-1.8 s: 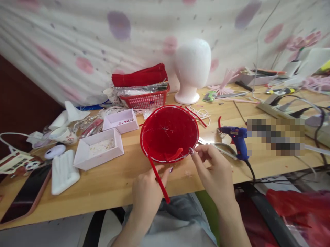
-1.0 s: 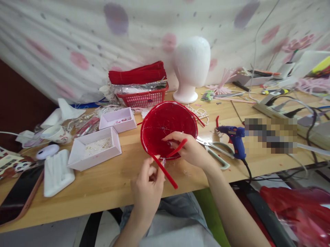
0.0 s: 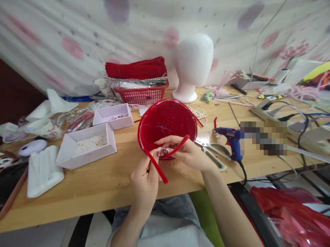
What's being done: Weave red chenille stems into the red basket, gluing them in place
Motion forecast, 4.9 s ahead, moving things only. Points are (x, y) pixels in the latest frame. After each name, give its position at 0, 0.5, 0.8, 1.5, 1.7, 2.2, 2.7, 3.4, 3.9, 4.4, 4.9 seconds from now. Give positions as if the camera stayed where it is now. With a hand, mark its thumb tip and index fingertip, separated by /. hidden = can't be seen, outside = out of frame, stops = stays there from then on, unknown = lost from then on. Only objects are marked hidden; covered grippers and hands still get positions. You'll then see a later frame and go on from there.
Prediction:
red woven chenille basket: (168, 129) (167, 128) (165, 130) (162, 128) (165, 130) (160, 129) (164, 132) (167, 135) (164, 137) stops
left hand: (156, 155)/(159, 150) (154, 160)/(155, 152) (153, 166)/(156, 159) (155, 170)/(159, 159) (155, 170)/(159, 160) (155, 170)/(158, 161) (154, 170)/(158, 161) (157, 168)/(162, 161) (157, 168)/(161, 163) (174, 219)/(184, 220) (228, 207)/(233, 193)
right hand: (164, 149)/(156, 144) (169, 139)/(165, 141) (176, 138)/(174, 140) (160, 134)/(162, 140) (163, 148)/(171, 153) (157, 120)/(162, 132) (166, 145)/(173, 149) (150, 133)/(152, 130) unknown

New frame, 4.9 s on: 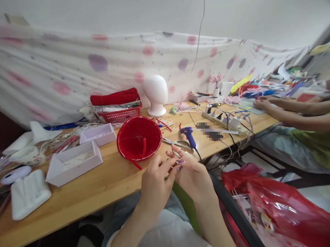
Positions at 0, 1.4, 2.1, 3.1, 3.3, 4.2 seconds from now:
left hand: (174, 165)/(178, 158) (160, 159)/(159, 160) (152, 157)/(152, 155) (155, 164)/(159, 156) (152, 161)/(154, 155) (161, 166)/(167, 167)
right hand: (179, 163)/(175, 149) (157, 190)/(155, 161) (148, 184)/(153, 166) (157, 174)/(153, 173) (161, 167)/(161, 168) (164, 170)/(160, 170)

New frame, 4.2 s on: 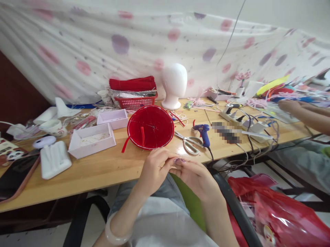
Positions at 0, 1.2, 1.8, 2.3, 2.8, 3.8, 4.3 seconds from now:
left hand: (177, 157)/(182, 159) (306, 221)/(286, 202) (187, 172)/(185, 152) (206, 151)/(189, 162) (195, 135)/(193, 152) (170, 143)/(169, 148) (173, 156)/(173, 179)
right hand: (180, 162)/(175, 161) (184, 150)/(177, 151) (171, 147)/(170, 153) (167, 164)/(165, 165) (224, 162)/(214, 158) (180, 161)/(171, 162) (168, 142)/(143, 155)

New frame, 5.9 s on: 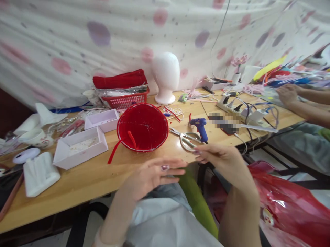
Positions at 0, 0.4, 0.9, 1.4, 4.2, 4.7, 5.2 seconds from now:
red woven chenille basket: (143, 128) (143, 128) (143, 128) (143, 128) hidden (152, 130) (145, 128)
blue hot glue gun: (200, 125) (200, 125) (200, 125) (200, 125) (200, 125) (200, 125) (205, 121)
left hand: (170, 170)/(180, 161) (167, 177)/(170, 167) (231, 246)/(247, 207) (203, 149)/(191, 158) unknown

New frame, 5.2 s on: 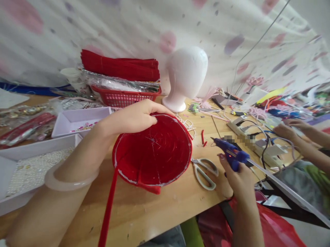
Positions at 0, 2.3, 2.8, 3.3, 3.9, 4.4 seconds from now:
red woven chenille basket: (153, 150) (144, 143) (147, 142) (156, 143) stops
blue hot glue gun: (232, 152) (167, 142) (166, 139) stops
left hand: (159, 121)/(178, 122) (170, 113)/(169, 125) (168, 112)/(164, 126) (171, 111)/(174, 121) (173, 112)/(177, 120) unknown
right hand: (218, 155)/(219, 158) (156, 140)/(165, 153) (155, 138)/(162, 150) (155, 138)/(163, 148) (155, 142)/(162, 151) (156, 140)/(163, 151)

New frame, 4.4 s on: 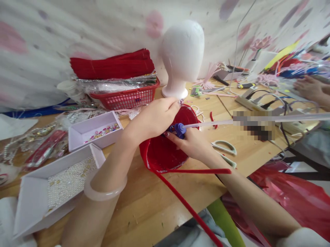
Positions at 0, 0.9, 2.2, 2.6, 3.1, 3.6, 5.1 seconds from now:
blue hot glue gun: (177, 130) (181, 136) (188, 143) (187, 143) (192, 147) (191, 147) (198, 153)
right hand: (167, 133)/(176, 143) (170, 141)/(181, 148) (176, 147)/(190, 157) (175, 146)/(188, 155) (179, 151)/(194, 161) (178, 150)/(184, 157) (186, 158)/(192, 164)

